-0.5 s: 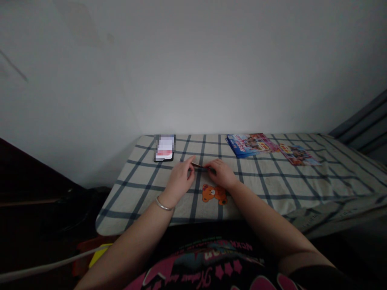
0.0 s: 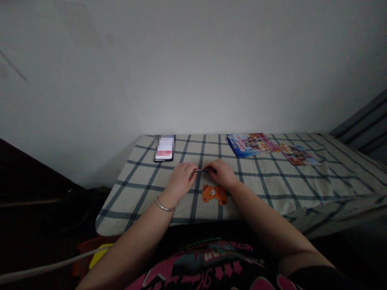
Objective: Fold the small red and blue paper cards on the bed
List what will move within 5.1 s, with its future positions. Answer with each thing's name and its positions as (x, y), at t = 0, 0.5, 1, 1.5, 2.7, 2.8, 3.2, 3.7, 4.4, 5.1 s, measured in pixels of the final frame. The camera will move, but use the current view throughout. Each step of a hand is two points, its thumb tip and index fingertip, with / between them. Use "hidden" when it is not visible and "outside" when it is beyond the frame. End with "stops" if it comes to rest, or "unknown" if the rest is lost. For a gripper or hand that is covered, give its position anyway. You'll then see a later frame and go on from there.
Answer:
left hand: (196, 173)/(198, 171) (192, 171)/(196, 169) (195, 173)/(200, 171) (196, 177)/(203, 176) (198, 174)/(201, 173) (199, 175)/(202, 175) (199, 175)/(203, 175) (199, 176)/(203, 175) (191, 170)/(193, 168) (189, 170)/(192, 168)

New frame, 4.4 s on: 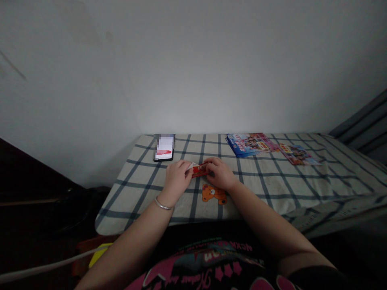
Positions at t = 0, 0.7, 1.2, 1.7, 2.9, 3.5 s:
right hand: (209, 174)/(207, 174) (211, 167)/(211, 167) (211, 165)/(211, 166) (211, 168)/(208, 163) stops

